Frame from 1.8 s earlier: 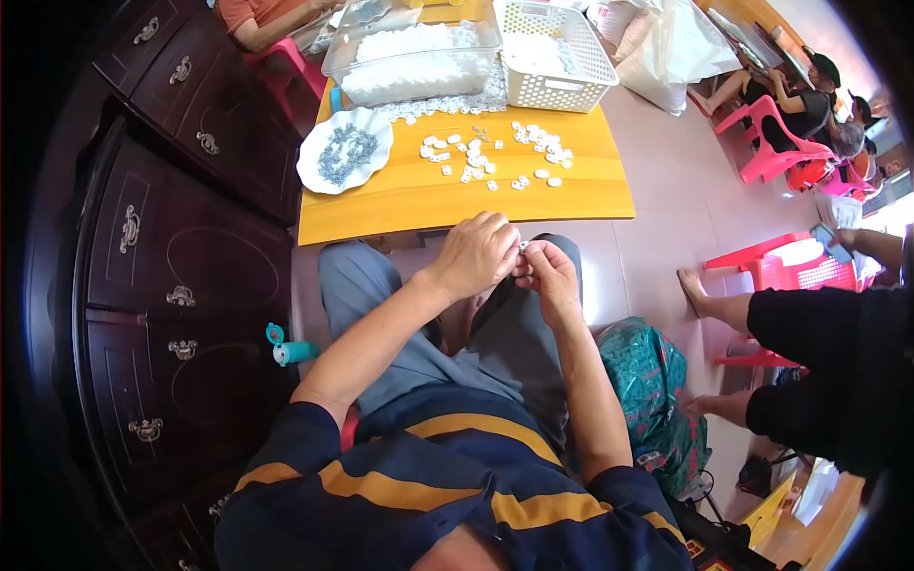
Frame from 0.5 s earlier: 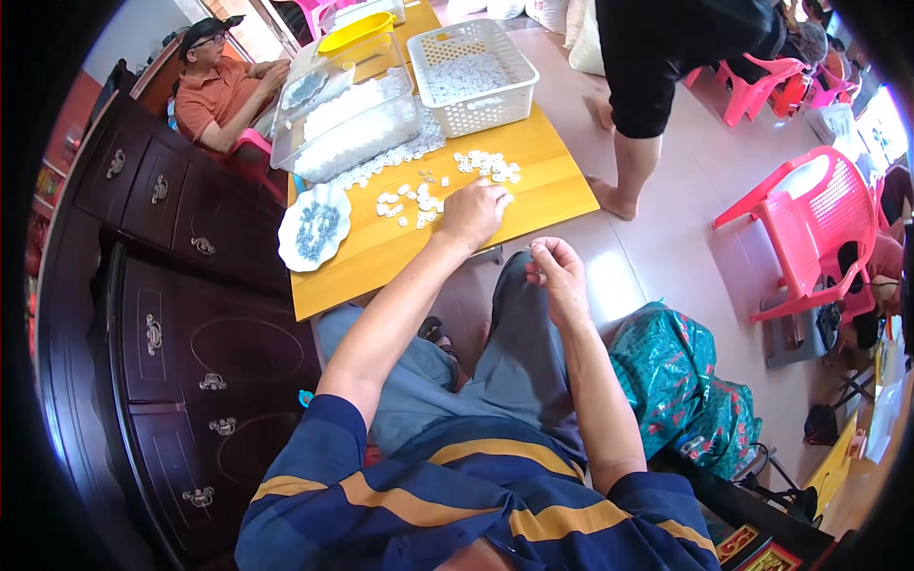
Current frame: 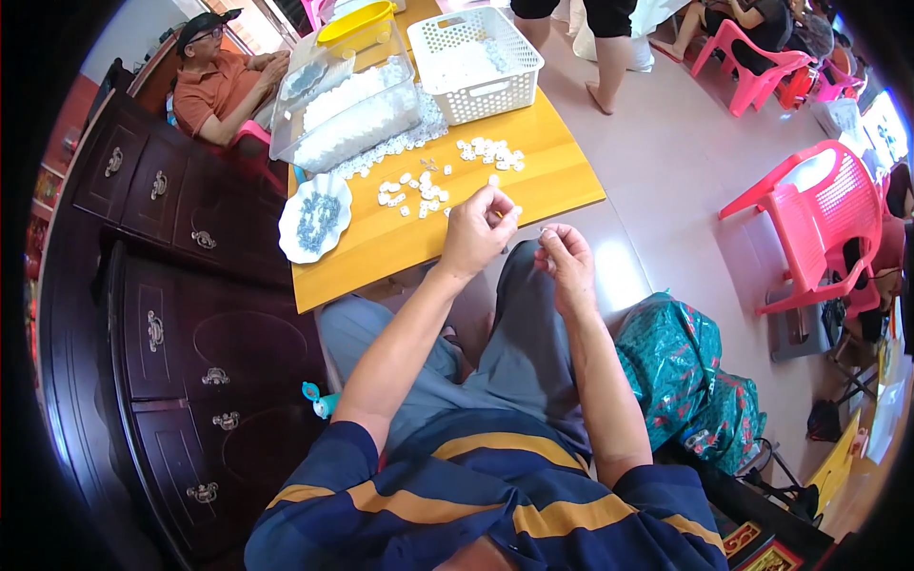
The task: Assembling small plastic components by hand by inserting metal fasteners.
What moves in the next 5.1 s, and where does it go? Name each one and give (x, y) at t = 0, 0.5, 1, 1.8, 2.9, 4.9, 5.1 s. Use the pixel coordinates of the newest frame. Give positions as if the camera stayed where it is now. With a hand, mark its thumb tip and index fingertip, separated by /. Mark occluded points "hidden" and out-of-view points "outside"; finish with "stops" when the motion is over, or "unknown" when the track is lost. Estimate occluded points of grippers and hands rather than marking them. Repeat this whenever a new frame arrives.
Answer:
small white plastic piece: (546, 231) (542, 234) (532, 238) (510, 250) (510, 252) hidden hidden
small white plastic piece: (516, 211) (538, 277) (516, 254) (499, 247) (509, 252) hidden hidden
left hand: (518, 213)/(511, 212) (528, 275)/(539, 269) (509, 252)/(516, 245) (494, 244)/(498, 239) (515, 263)/(511, 239) (452, 124)/(451, 107) (457, 153)/(452, 133)
right hand: (548, 232)/(544, 232) (548, 235)/(541, 233) (539, 235)/(535, 236) (514, 248)/(511, 248) (522, 248)/(515, 250) (504, 269)/(505, 272) (506, 269)/(507, 270)

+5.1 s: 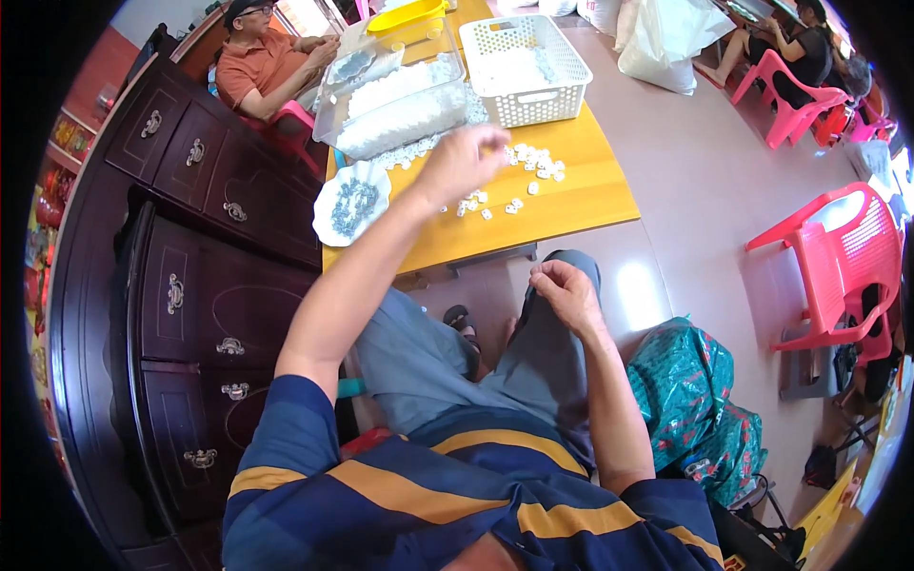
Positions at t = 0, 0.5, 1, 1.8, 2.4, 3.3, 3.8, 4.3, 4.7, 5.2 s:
yellow wooden table: (474, 168) (474, 168) (457, 169) stops
left hand: (501, 156)/(497, 136) (418, 269)/(439, 271) (405, 261)/(410, 262) (422, 289)/(434, 290) (427, 261)/(423, 244) (390, 333)/(388, 329) (444, 235)/(440, 235) (481, 176)/(476, 180) (485, 180)/(478, 179) (459, 193)/(456, 196)
right hand: (536, 276)/(536, 276) (539, 250)/(530, 251) (534, 227)/(525, 231) (535, 239)/(525, 243) (534, 241)/(521, 250) (522, 208)/(530, 206) (522, 212)/(534, 211) (523, 208)/(530, 208) (523, 213)/(532, 212) (540, 192)/(543, 196)

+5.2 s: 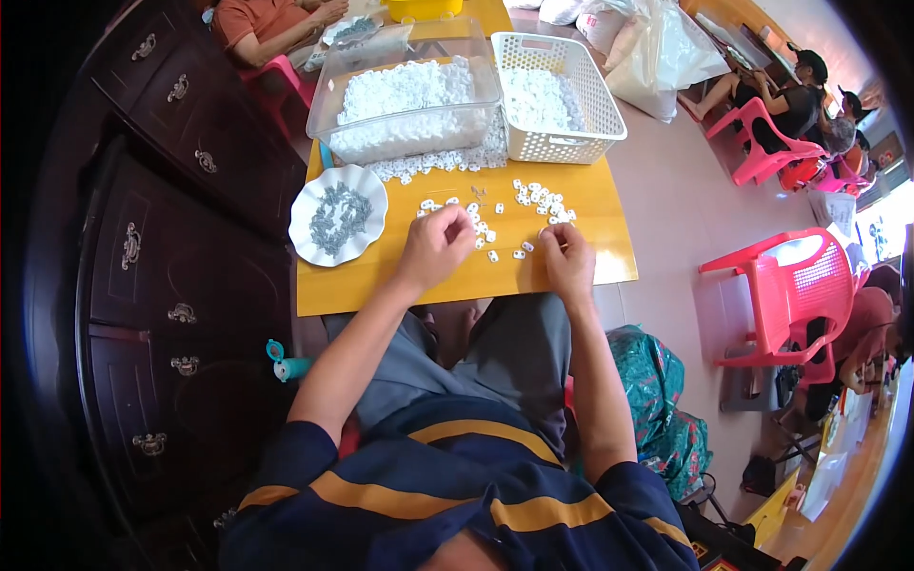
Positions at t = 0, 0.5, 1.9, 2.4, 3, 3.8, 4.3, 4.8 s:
small white plastic piece: hidden hidden (504, 278) (500, 279) (505, 275) (544, 256) (550, 255) (577, 253)
left hand: (468, 231)/(465, 232) (468, 282)/(468, 278) (489, 277)/(491, 271) (491, 280)/(494, 274) (498, 270)/(502, 259) (516, 213)/(512, 206) (519, 218)/(517, 213) (565, 302)/(567, 294)
right hand: (545, 234)/(546, 236) (533, 241)/(537, 236) (509, 280)/(505, 274) (505, 281)/(503, 277) (511, 277)/(509, 274) (548, 259)/(548, 253) (554, 258)/(553, 252) (581, 256)/(578, 250)

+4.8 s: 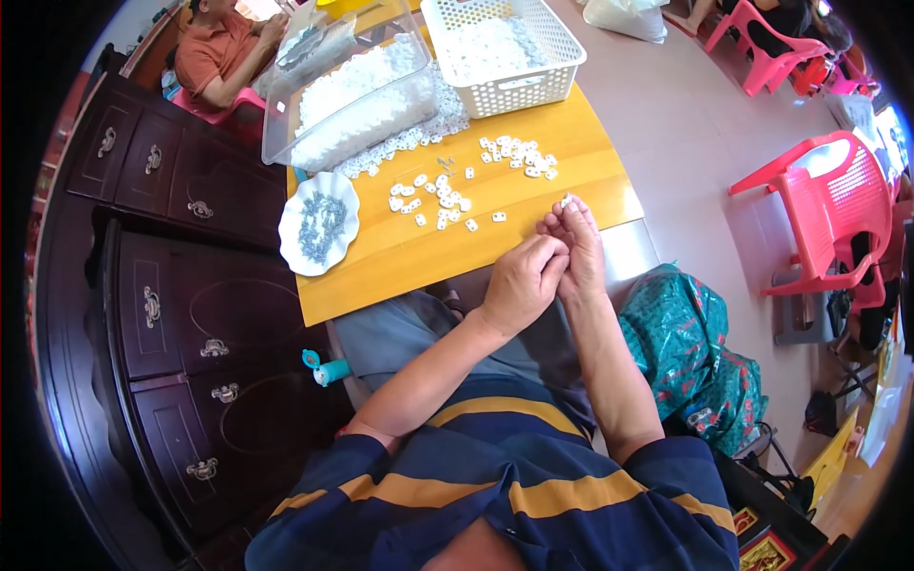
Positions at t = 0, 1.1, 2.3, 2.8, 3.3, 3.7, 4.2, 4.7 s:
small white plastic piece: (567, 201) (521, 223) (495, 246) (489, 246) (492, 242) (494, 244) (498, 242) (500, 239)
small white plastic piece: hidden (514, 267) (480, 238) (484, 246) (491, 242) (493, 244) stops
left hand: (561, 259)/(561, 250) (514, 271)/(517, 259) (472, 240)/(478, 230) (479, 243)/(485, 234) (497, 255)/(496, 227) (501, 256)/(499, 233) (502, 250)/(501, 232) (503, 244)/(505, 230)
right hand: (572, 204)/(568, 198) (529, 223)/(525, 218) (499, 245)/(495, 242) (496, 245)/(491, 244) (504, 239)/(495, 241) (507, 239)/(496, 244) stops

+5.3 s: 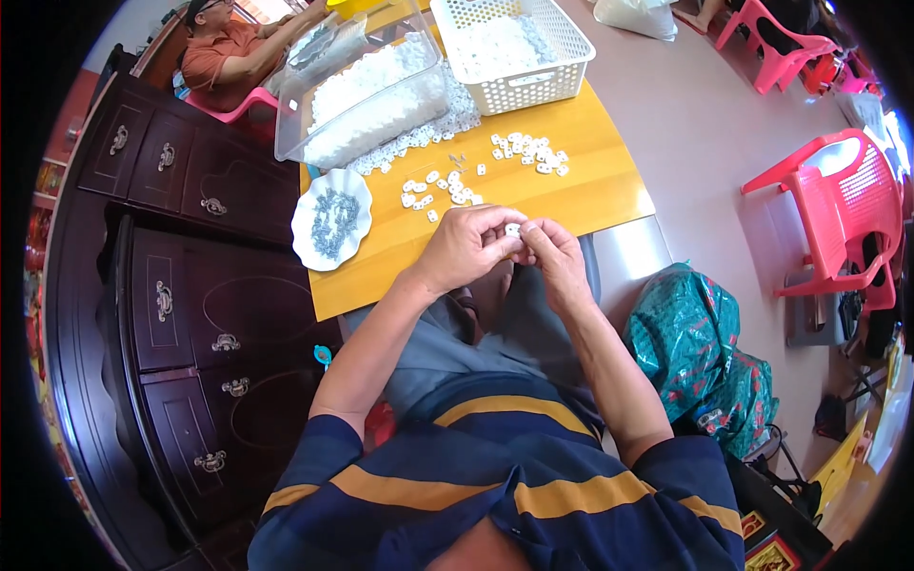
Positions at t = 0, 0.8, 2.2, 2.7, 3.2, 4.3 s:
left hand: (515, 238)/(522, 221) (515, 241)/(519, 223) (346, 235)/(345, 231) (365, 211)/(366, 212) (462, 169)/(460, 169) (490, 255)/(477, 251)
right hand: (527, 226)/(517, 234) (528, 227)/(518, 236) (532, 224)/(522, 238) (528, 228)/(518, 241) (531, 226)/(521, 239) (506, 245)/(494, 261)

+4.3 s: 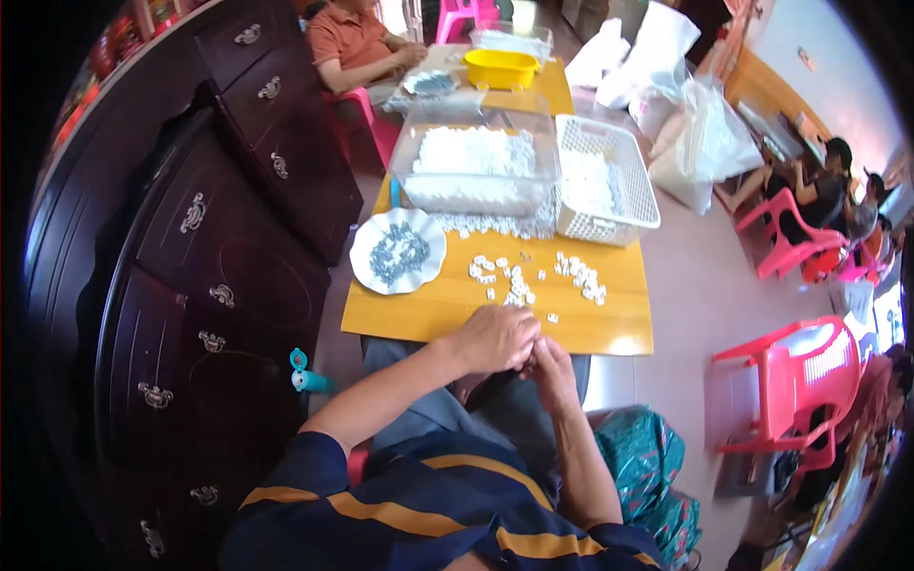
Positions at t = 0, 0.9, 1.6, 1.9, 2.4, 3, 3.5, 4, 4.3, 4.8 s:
small white plastic piece: hidden hidden hidden hidden hidden hidden (588, 284) (560, 326) (554, 324) (552, 326)
left hand: (532, 343)/(523, 336) (522, 348)/(515, 350) (519, 431)/(516, 429) (519, 436)/(515, 435) (518, 435)/(515, 434) (516, 434)/(513, 434) (523, 418)/(521, 415) (531, 337)/(532, 338) (539, 317)/(542, 316) (545, 321)/(549, 314)
right hand: (541, 341)/(525, 349) (534, 346)/(532, 346) (569, 278)/(570, 273) (585, 267)/(588, 268) (590, 265)/(592, 263) (582, 278)/(590, 276) (594, 289)/(590, 288) (564, 327)/(559, 322) (561, 325)/(554, 323) (557, 327)/(551, 323)

